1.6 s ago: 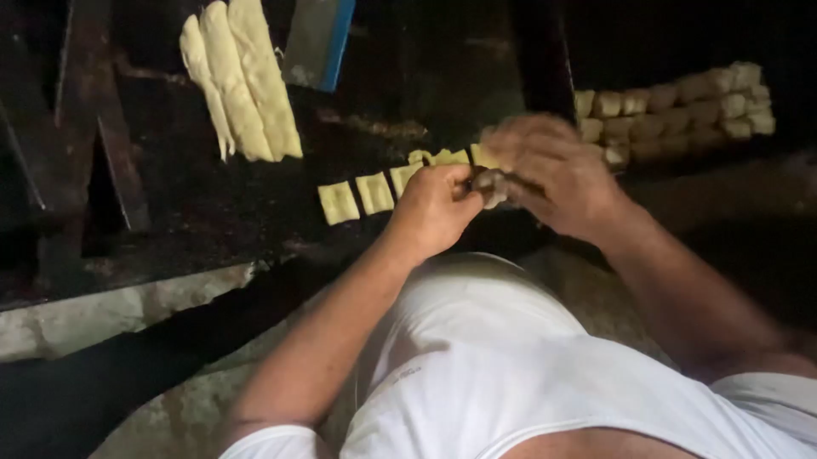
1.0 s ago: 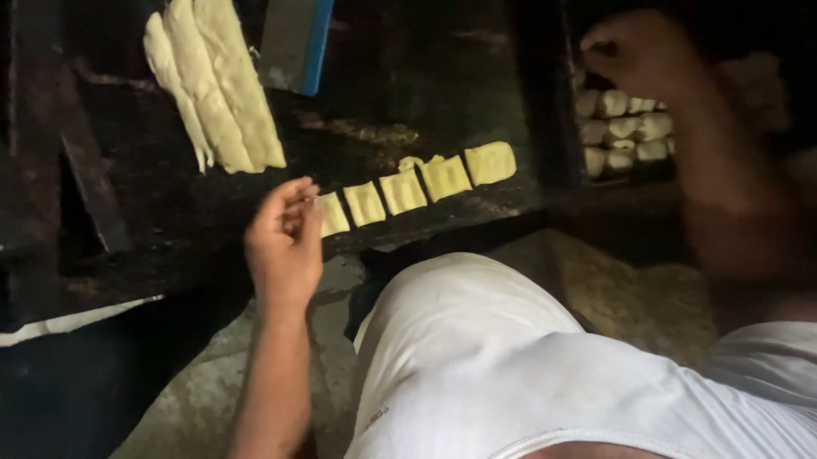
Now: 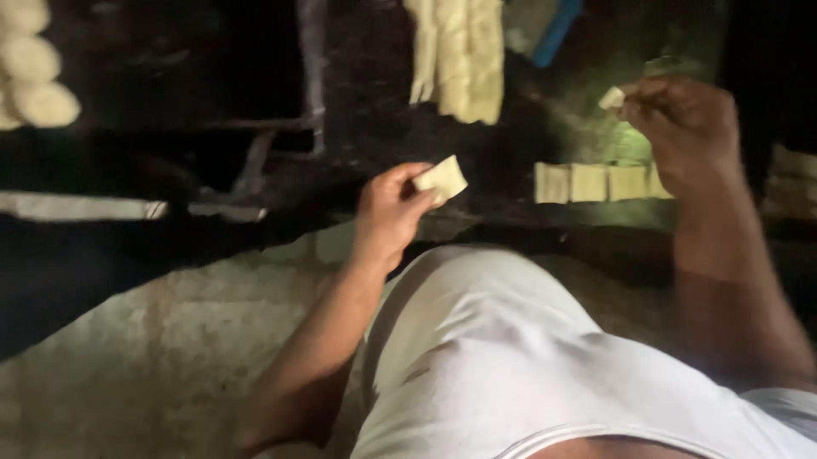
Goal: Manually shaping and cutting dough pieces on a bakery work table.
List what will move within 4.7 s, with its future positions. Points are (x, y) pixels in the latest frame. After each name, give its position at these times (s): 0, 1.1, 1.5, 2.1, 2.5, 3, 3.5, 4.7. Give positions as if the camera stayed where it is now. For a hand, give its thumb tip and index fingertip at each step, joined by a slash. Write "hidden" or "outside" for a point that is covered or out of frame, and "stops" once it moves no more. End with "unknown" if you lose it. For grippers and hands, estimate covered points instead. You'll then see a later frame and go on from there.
square dough piece: (440, 180) (520, 167) (559, 160) (664, 133) (719, 96) hidden hidden (747, 78)
square dough piece: (551, 182) (551, 182) (551, 182) (551, 182) (481, 158) (461, 160) (475, 193) (475, 134)
left hand: (434, 196)/(432, 170) (507, 195)/(491, 185) (537, 166)/(551, 150) (546, 183)/(540, 101) (459, 172)/(462, 149) (433, 146)/(434, 130) (476, 211)/(473, 191) (470, 126)/(491, 122)
right hand: (609, 111)/(604, 99) (535, 188)/(523, 159) (532, 207)/(556, 168) (649, 147)/(652, 134) (702, 112)/(701, 102) (728, 101)/(727, 99) (512, 128)/(510, 117) (472, 176)/(486, 140)

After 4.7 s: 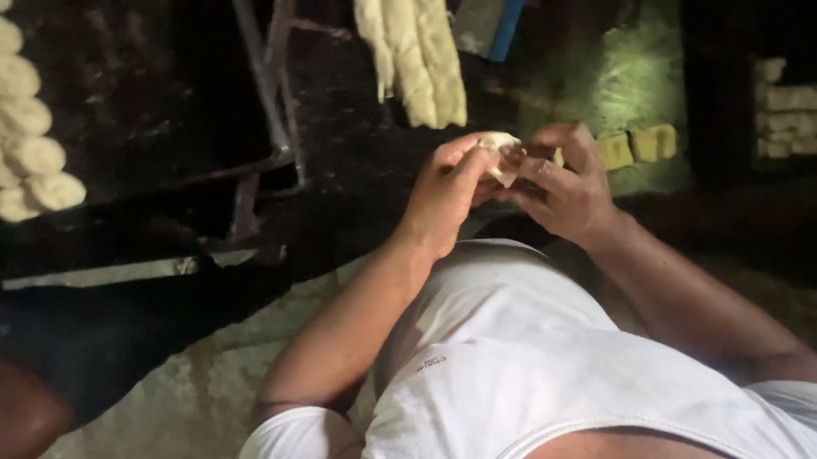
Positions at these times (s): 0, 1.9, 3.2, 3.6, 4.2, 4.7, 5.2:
square dough piece: (502, 156) hidden (748, 66) stops
square dough piece: (578, 153) (578, 153) (578, 153) (594, 148) (336, 205) (392, 182) (435, 145)
thin ragged dough strip: (375, 45) (375, 45) (375, 45) (375, 45) (372, 52) (313, 13) (313, 13)
left hand: (494, 147)/(513, 139) (478, 172)/(479, 157) (442, 180)/(439, 175) (455, 190)/(452, 180) (377, 200)/(374, 180) (427, 172)/(439, 161) (446, 155)/(464, 143)

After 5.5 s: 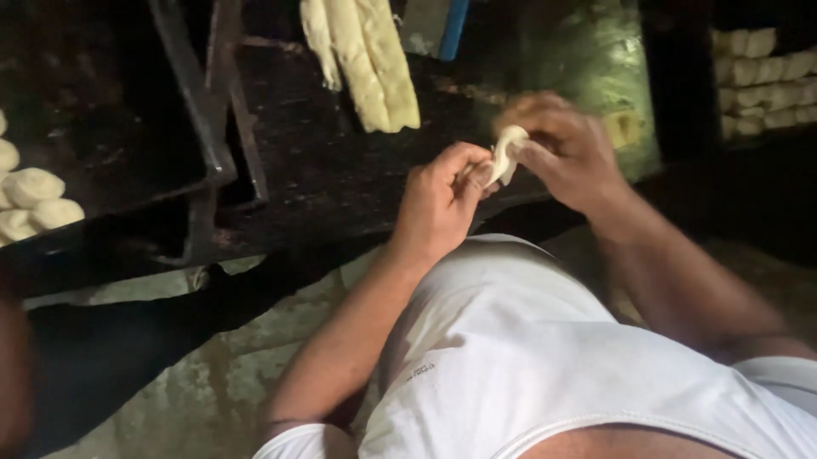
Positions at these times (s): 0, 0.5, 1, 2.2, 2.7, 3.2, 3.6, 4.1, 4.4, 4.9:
square dough piece: (506, 154) (469, 154) (540, 146) hidden (737, 44) (741, 53) stops
square dough piece: (608, 141) (608, 141) (608, 141) (608, 141) (608, 141) (567, 160) (441, 166) (447, 170) (463, 186) (444, 152)
left hand: (483, 163)/(480, 154) (454, 167)/(435, 179) (517, 171)/(517, 151) (505, 156)/(500, 136) (503, 144)/(497, 121) (528, 182)/(519, 172) (440, 172)/(431, 156) (457, 159)/(474, 148) (486, 190)/(471, 175) (448, 163)/(429, 172)
right hand: (505, 165)/(507, 154) (566, 152)/(551, 138) (524, 141)/(527, 127) unknown

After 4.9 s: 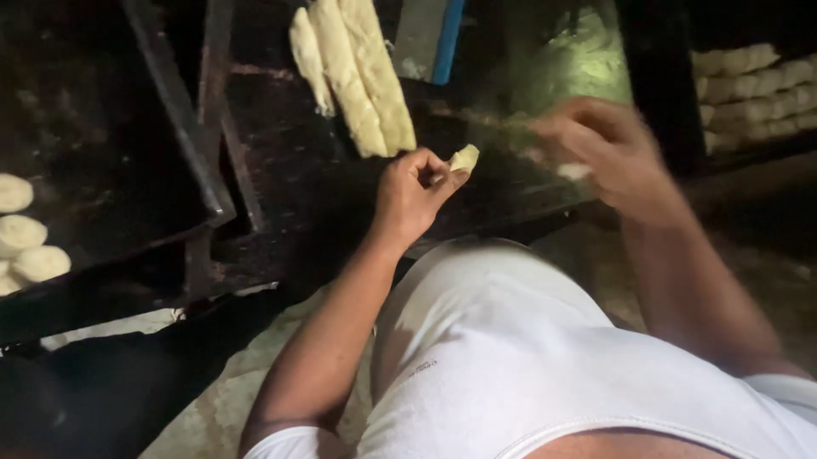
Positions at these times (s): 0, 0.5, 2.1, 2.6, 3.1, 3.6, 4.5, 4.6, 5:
square dough piece: (462, 161) (518, 157) (764, 47) (767, 31) stops
rounded square dough piece: (629, 129) (629, 129) (629, 129) (565, 159) (493, 167) (542, 156) (606, 130) (673, 81) (723, 54)
left hand: (462, 170)/(444, 180) (513, 168)/(519, 146) (515, 158)/(509, 147) (516, 198)/(504, 157) (472, 170)/(481, 156) (509, 182)/(502, 158) (526, 184)/(513, 124) (510, 180)/(504, 133) (484, 174)/(480, 147)
right hand: (550, 158)/(538, 148) (523, 179)/(534, 153) (781, 44)/(781, 36) (570, 169)/(568, 152) (485, 191)/(491, 179) (526, 175)/(518, 167) (591, 154)/(584, 131) (668, 98)/(664, 80) unknown

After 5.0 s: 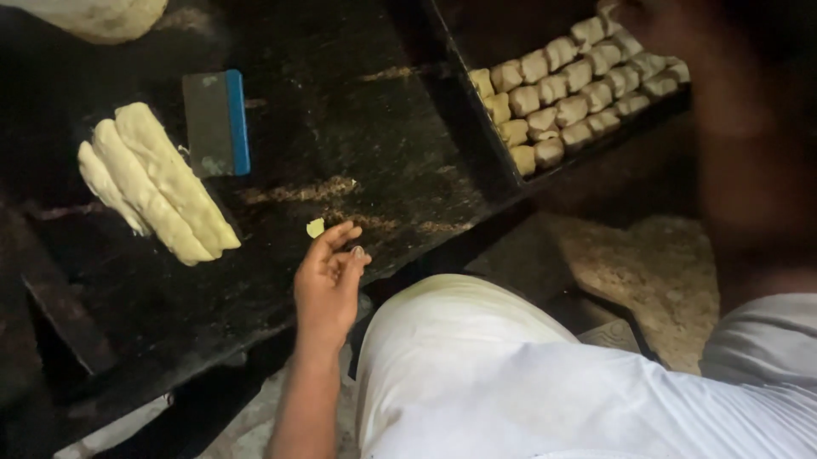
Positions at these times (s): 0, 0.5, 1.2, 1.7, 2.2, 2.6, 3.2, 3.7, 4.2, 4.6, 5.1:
rounded square dough piece: (547, 65) (601, 7) hidden hidden (580, 30) hidden hidden hidden hidden hidden hidden
long wide dough strip: (179, 177) (179, 177) (246, 174) (376, 326) (377, 202) (384, 194) (387, 204) (382, 233) (400, 219) (424, 189) hidden
blue-handled dough scraper: (216, 124) (216, 124) (216, 124) (216, 124) (216, 124) (216, 124) (216, 124) (216, 124) (306, 126) (350, 274) (451, 174)
left hand: (360, 254)/(351, 226) (308, 286)/(301, 268) (287, 303)/(271, 289) (336, 285)/(326, 267) (348, 247)/(340, 220) (332, 248)/(333, 227) (326, 258)/(313, 246) (315, 297)/(309, 284) (335, 280)/(308, 267) (325, 266)/(308, 264) (330, 258)/(309, 245)

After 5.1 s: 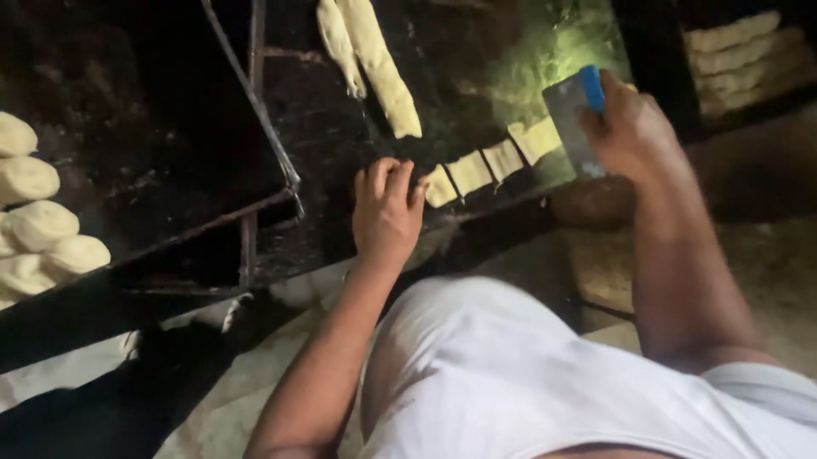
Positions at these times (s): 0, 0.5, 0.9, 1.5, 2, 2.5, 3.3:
blue-handled dough scraper: (577, 121) (587, 77) (485, 16) (411, 29) stops
thin ragged dough strip: (338, 45) (338, 45) (338, 45) (271, 102) (308, 122) (314, 172) (280, 178)
square dough piece: (438, 186) (438, 186) (418, 225) (344, 257) (347, 201) (370, 189) (416, 169)
left hand: (424, 183)/(410, 164) (385, 183)/(377, 164) (417, 237)/(412, 225) (358, 254)/(347, 245) (360, 203)/(350, 188) (376, 191)/(369, 179) (419, 177)/(432, 162)
right hand: (554, 108)/(570, 75) (596, 73)/(614, 52) (495, 42)/(507, 14) (348, 112)/(347, 91) (405, 181)/(404, 176) (410, 232)/(402, 214) (436, 201)/(434, 169)

